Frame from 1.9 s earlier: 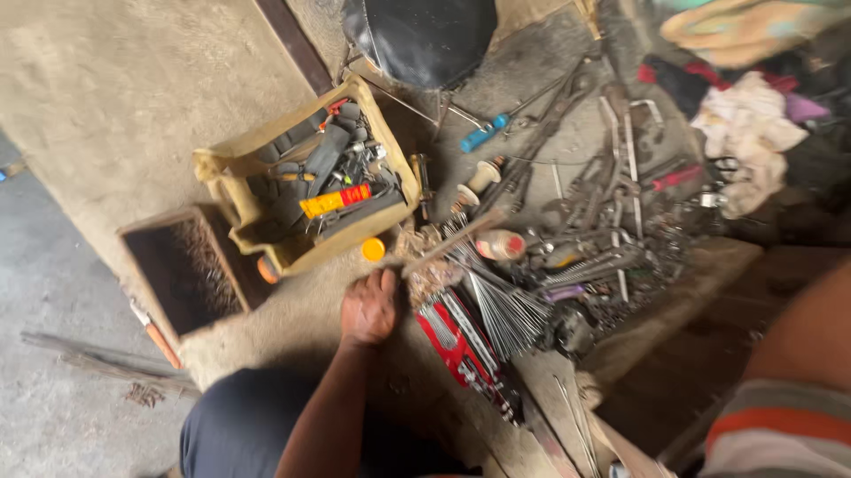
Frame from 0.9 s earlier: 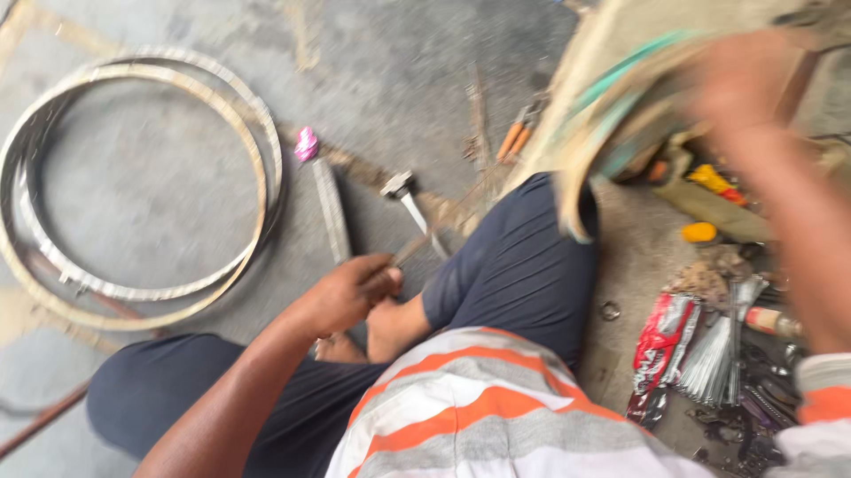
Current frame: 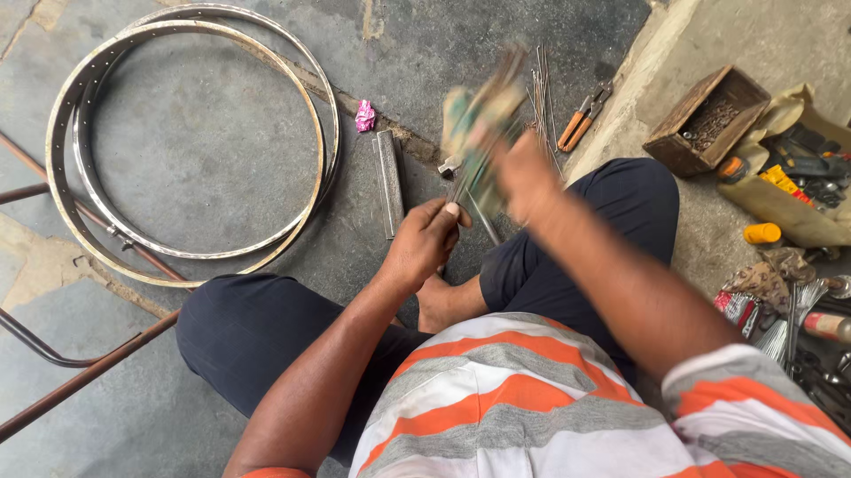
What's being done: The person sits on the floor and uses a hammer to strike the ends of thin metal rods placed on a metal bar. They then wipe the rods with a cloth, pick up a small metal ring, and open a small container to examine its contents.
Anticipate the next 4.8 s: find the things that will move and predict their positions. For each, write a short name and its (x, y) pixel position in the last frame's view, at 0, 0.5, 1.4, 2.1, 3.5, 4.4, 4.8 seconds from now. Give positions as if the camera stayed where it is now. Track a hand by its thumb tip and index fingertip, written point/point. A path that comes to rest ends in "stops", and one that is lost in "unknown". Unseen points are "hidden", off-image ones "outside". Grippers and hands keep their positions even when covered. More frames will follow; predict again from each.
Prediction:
bundle of metal spokes: (481, 138) (479, 158) (444, 130) (402, 203) (411, 211) (375, 194) (349, 149)
green and beige cloth: (481, 133) (444, 195) (578, 75) (418, 236) (454, 280) (456, 252) (480, 204)
left hand: (454, 211)/(463, 228) (450, 214)/(456, 234) (429, 212)/(440, 228) (329, 143)/(359, 140) (363, 126)/(378, 142) (258, 118)/(292, 123) (345, 133)/(365, 133)
right hand: (470, 137)/(474, 153) (445, 184)/(453, 161) (611, 40)/(597, 54) (408, 214)/(417, 211) (429, 248)/(443, 254) (442, 229)/(436, 232) (504, 150)/(490, 157)

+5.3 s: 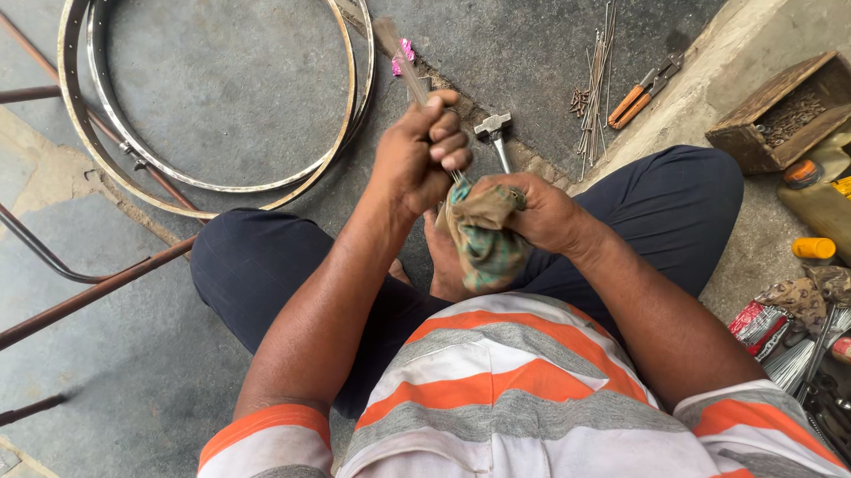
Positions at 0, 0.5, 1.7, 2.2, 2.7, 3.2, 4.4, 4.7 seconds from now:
bundle of metal spokes: (424, 104) (334, 80) outside (812, 274) (792, 248) (763, 225) (683, 214) (700, 218)
green and beige cloth: (483, 232) (469, 198) (522, 171) stops
left hand: (433, 98)/(448, 97) (348, 74)/(363, 82) (763, 292)/(779, 271) (793, 299)/(836, 252) (831, 187)/(821, 208) (823, 149)/(823, 181) (696, 129)/(704, 144) (696, 130)/(704, 150)
right hand: (475, 216)/(458, 212) (485, 203)/(493, 169) outside (792, 279)/(798, 273) (754, 287)/(766, 296) (713, 289)/(687, 281) (674, 306)/(673, 303) (701, 312)/(719, 296)

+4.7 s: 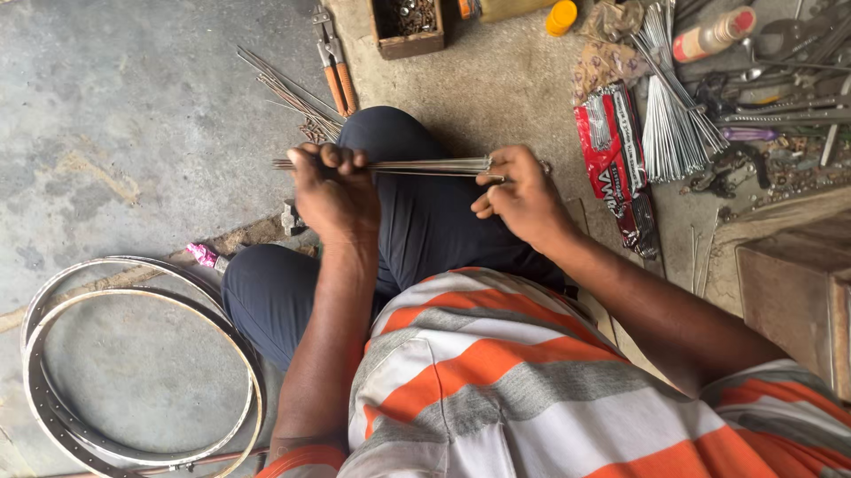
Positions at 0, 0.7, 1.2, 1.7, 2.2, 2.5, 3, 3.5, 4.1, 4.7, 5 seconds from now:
bundle of metal spokes: (386, 166) (375, 174) (340, 170) (224, 253) (204, 237) (234, 250) (241, 255) (247, 261) (286, 278) (292, 269) (340, 244)
cut-open yellow plastic can: (512, 7) (512, 7) (512, 7) outside outside stops
left hand: (284, 155)/(309, 152) (311, 143)/(340, 144) (279, 138)/(313, 125) (173, 205)/(205, 203) (157, 202)/(194, 207) (185, 203)/(217, 206) (198, 207)/(228, 210) (193, 213)/(221, 213) (244, 220)/(269, 220) (265, 214)/(288, 216) (355, 188)/(369, 193)
right hand: (494, 191)/(494, 160) (455, 202)/(455, 188) (407, 226)/(406, 236) (466, 24)/outside (547, 81)/(556, 64) outside outside outside outside outside (535, 7)/(532, 11)

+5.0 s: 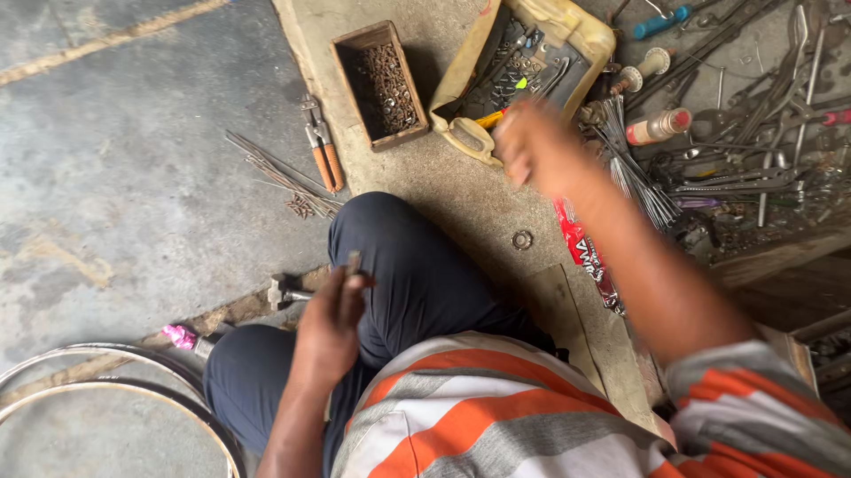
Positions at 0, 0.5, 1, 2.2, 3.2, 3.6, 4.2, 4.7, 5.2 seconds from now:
bundle of metal spokes: (340, 332) (305, 325) (296, 328) (317, 318) (333, 281) (226, 304) (229, 316) (171, 326) (229, 318)
thin dark rubber band: hidden hidden (357, 274) (306, 258) (306, 216) (257, 281) (159, 272) (163, 281) (168, 290)
left hand: (356, 279)/(369, 281) (342, 273)/(333, 278) (350, 290)/(338, 279) (310, 252)/(315, 231) (296, 233)/(296, 208) (232, 292)/(220, 267) (150, 277)/(137, 250) (159, 302)/(134, 286) (168, 282)/(155, 243)
right hand: (513, 126)/(511, 129) (398, 223)/(415, 243) (371, 285)/(349, 256) (408, 333)/(342, 289) (439, 135)/(372, 219) (417, 153)/(218, 105) (243, 159)/(173, 222) outside/(50, 373) (218, 304)/(147, 252)

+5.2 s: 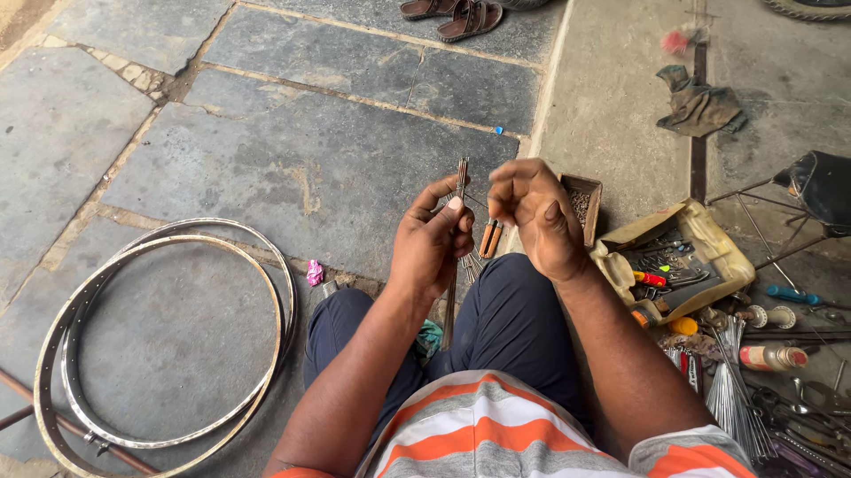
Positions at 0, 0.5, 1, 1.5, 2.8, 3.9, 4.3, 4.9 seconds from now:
bundle of metal spokes: (455, 246) (429, 216) (441, 269) (540, 253) (502, 249) (545, 224) (518, 218) (565, 284)
red plastic spoke packet: (685, 366) (685, 366) (685, 366) (685, 366) (677, 380) (616, 271) (606, 271) (613, 285)
thin dark rubber band: (475, 200) (507, 207) hidden hidden hidden hidden hidden hidden
left hand: (458, 201)/(464, 180) (452, 230)/(482, 208) (488, 264)/(486, 233) (562, 272)/(587, 218) (494, 233)/(498, 239) (550, 221)/(552, 228) (539, 225)/(527, 233) (585, 297)/(582, 289)
right hand: (558, 209)/(498, 176) (645, 181)/(551, 140) (511, 274)/(503, 255) (571, 272)/(570, 261) (676, 332)/(683, 325) (628, 296)/(635, 282) (620, 288)/(624, 276) (611, 297)/(608, 280)

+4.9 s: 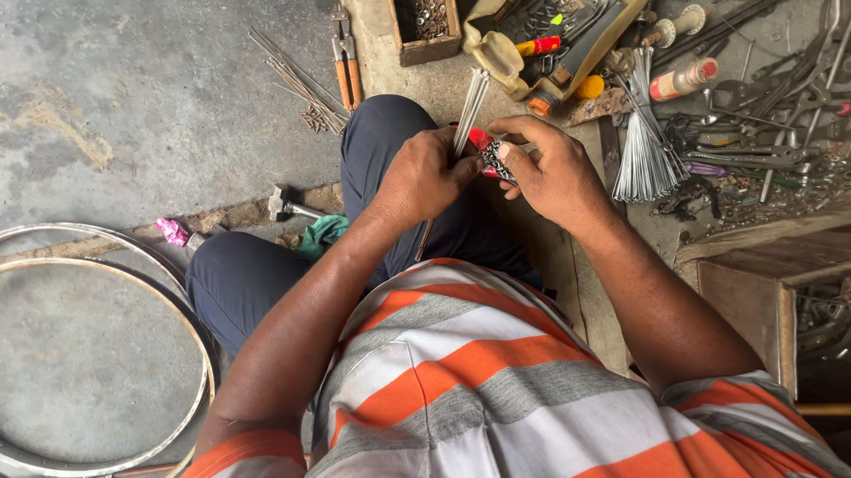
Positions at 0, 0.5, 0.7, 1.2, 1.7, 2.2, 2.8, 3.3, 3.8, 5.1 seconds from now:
bundle of metal spokes: (449, 162) (449, 160) (449, 155) (310, 196) (455, 196) (416, 227) (422, 215) (436, 221) (443, 198) (443, 148)
red plastic spoke packet: (493, 155) (486, 159) (492, 160) (473, 163) (461, 146) (469, 161) (459, 162) (463, 158) (463, 156) (485, 151)
left hand: (478, 166)/(471, 154) (478, 166)/(484, 150) (463, 164)/(467, 142) (367, 193)/(361, 194) (484, 213)/(464, 189) (471, 216)/(453, 197) (463, 196)/(448, 185) (471, 201)/(462, 180) (457, 191)/(463, 160) (467, 156)/(465, 144)
right hand: (505, 152)/(495, 127) (499, 162)/(493, 126) (491, 144)/(491, 136) (493, 161)/(494, 155) (480, 172)/(476, 166) (488, 153)/(490, 146) (476, 163)/(475, 148) (476, 162)/(474, 146) (478, 162)/(474, 144) (484, 150)/(484, 135)

